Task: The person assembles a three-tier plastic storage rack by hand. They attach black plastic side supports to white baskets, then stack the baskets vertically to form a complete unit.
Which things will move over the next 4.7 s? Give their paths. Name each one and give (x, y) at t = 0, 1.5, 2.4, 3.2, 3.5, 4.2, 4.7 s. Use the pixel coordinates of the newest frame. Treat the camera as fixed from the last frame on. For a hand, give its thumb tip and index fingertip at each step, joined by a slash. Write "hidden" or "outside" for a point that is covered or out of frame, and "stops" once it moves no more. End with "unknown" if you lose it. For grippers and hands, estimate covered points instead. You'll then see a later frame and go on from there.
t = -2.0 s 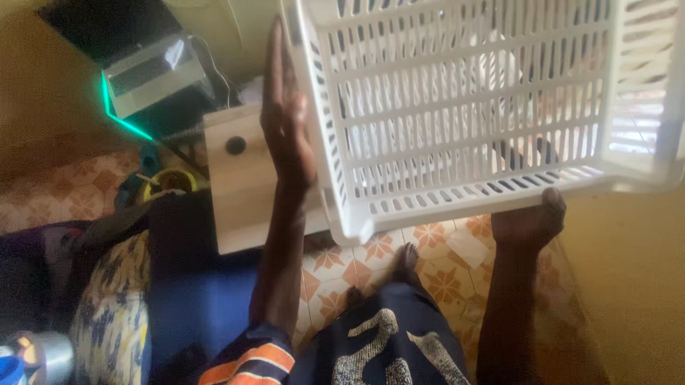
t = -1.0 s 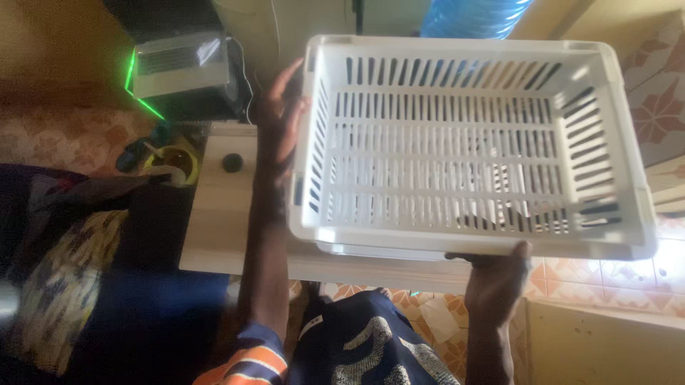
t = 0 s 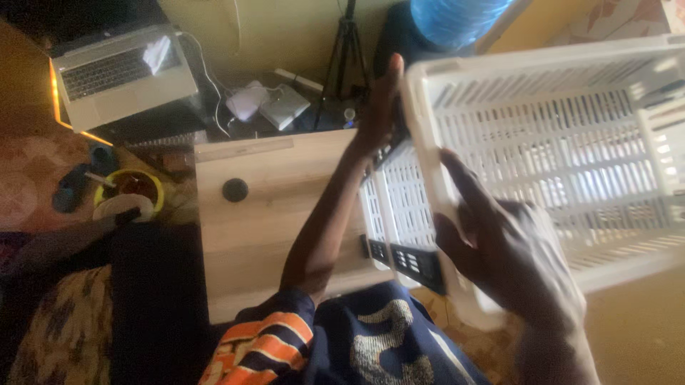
white slotted plastic basket: (557, 176) (556, 179) (585, 175) (671, 207) (671, 207) (599, 199) (446, 175)
left hand: (394, 66)/(425, 92) (428, 87)/(446, 85) (422, 55)/(441, 59) (416, 163)/(406, 145) outside (665, 274)/outside (642, 350)/(661, 317)
right hand: (439, 224)/(454, 152) (433, 242)/(439, 167) (505, 243)/(530, 205) (668, 256)/(670, 241) (618, 183)/(637, 151) (560, 148)/(604, 97) (541, 155)/(541, 126)

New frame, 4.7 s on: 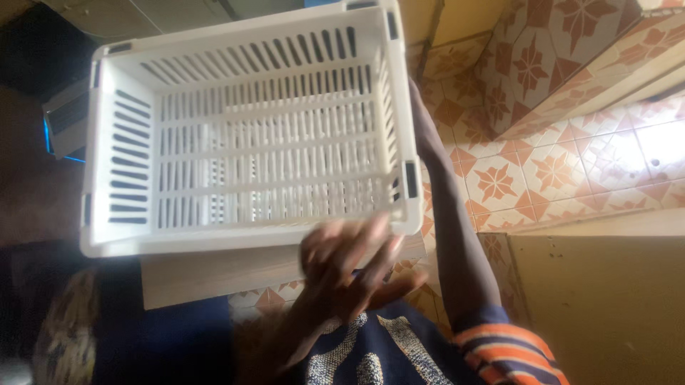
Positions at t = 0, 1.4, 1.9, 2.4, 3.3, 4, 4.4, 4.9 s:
white slotted plastic basket: (255, 137) (267, 8) (258, 32) (228, 71) (146, 85) (162, 38) (135, 36) (137, 23)
tiered white rack with black supports: (284, 176) (292, 145) (289, 153) (279, 185) (228, 225) (244, 196) (233, 190) (243, 155)
left hand: (405, 294)/(371, 249) (217, 182)/(217, 175) (221, 199)/(224, 203) (272, 260)/(252, 253) (306, 307)/(266, 311) (255, 260)/(244, 233) (274, 241)/(249, 224) (275, 245)/(277, 229)
right hand: (393, 103)/(404, 72) (404, 167)/(404, 162) (399, 182)/(400, 175) (383, 186)/(395, 168) (354, 216)/(347, 220) (359, 182)/(355, 188) (337, 222)/(348, 208) (305, 242)/(333, 211)

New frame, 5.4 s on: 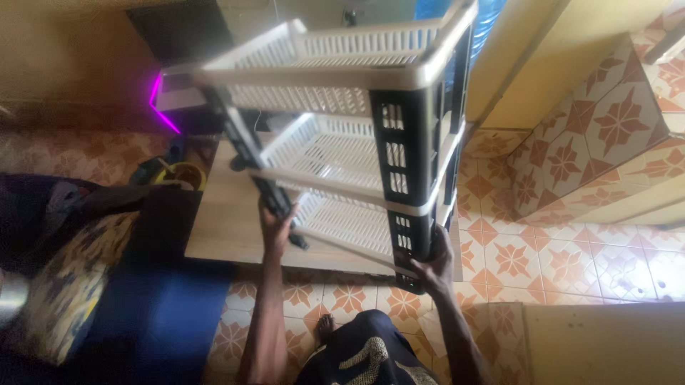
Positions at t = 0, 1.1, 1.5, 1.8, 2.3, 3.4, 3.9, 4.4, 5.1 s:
white slotted plastic basket: (342, 64) (370, 89) (373, 92) (360, 83) (358, 69) (385, 61) (393, 55) (411, 62) (409, 75)
tiered white rack with black supports: (353, 166) (366, 175) (366, 178) (364, 172) (340, 158) (372, 172) (376, 167) (407, 160) (409, 166)
left hand: (298, 209)/(273, 192) (300, 227)/(286, 208) (276, 222)/(281, 211) (267, 224)/(277, 216) (344, 245)/(338, 245) (332, 207)/(311, 200) (329, 205)/(338, 208) (396, 237)/(396, 238) (320, 202)/(315, 195)
right hand: (404, 259)/(424, 220) (434, 248)/(436, 224) (439, 250)/(438, 226) (441, 226)/(463, 203) (345, 251)/(369, 221) (416, 229)/(424, 211) (422, 226)/(431, 206) (390, 233)/(402, 224) (391, 243)/(413, 232)

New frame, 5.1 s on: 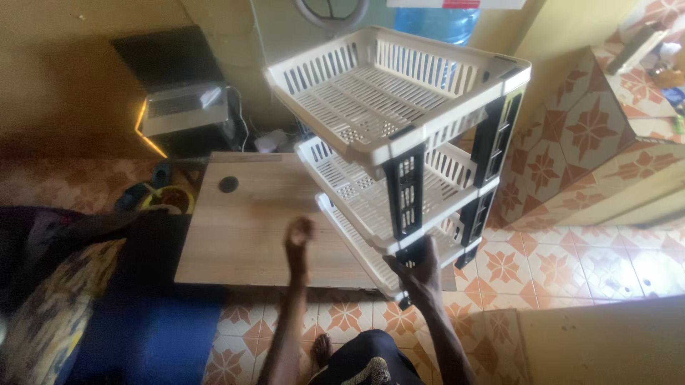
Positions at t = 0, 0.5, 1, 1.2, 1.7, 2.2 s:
white slotted plastic basket: (391, 96) (369, 121) (363, 119) (359, 126) (373, 138) (389, 161)
tiered white rack with black supports: (398, 182) (364, 208) (358, 206) (358, 203) (363, 199) (373, 214)
left hand: (314, 224)/(309, 216) (241, 207)/(255, 198) (242, 232)/(248, 225) (239, 231)/(262, 229) (269, 207)/(276, 206) (280, 233)/(282, 229)
right hand: (387, 259)/(408, 247) (442, 270)/(445, 241) (440, 252)/(440, 241) (431, 243)/(434, 235) (428, 234)/(435, 226) (501, 237)/(500, 227)

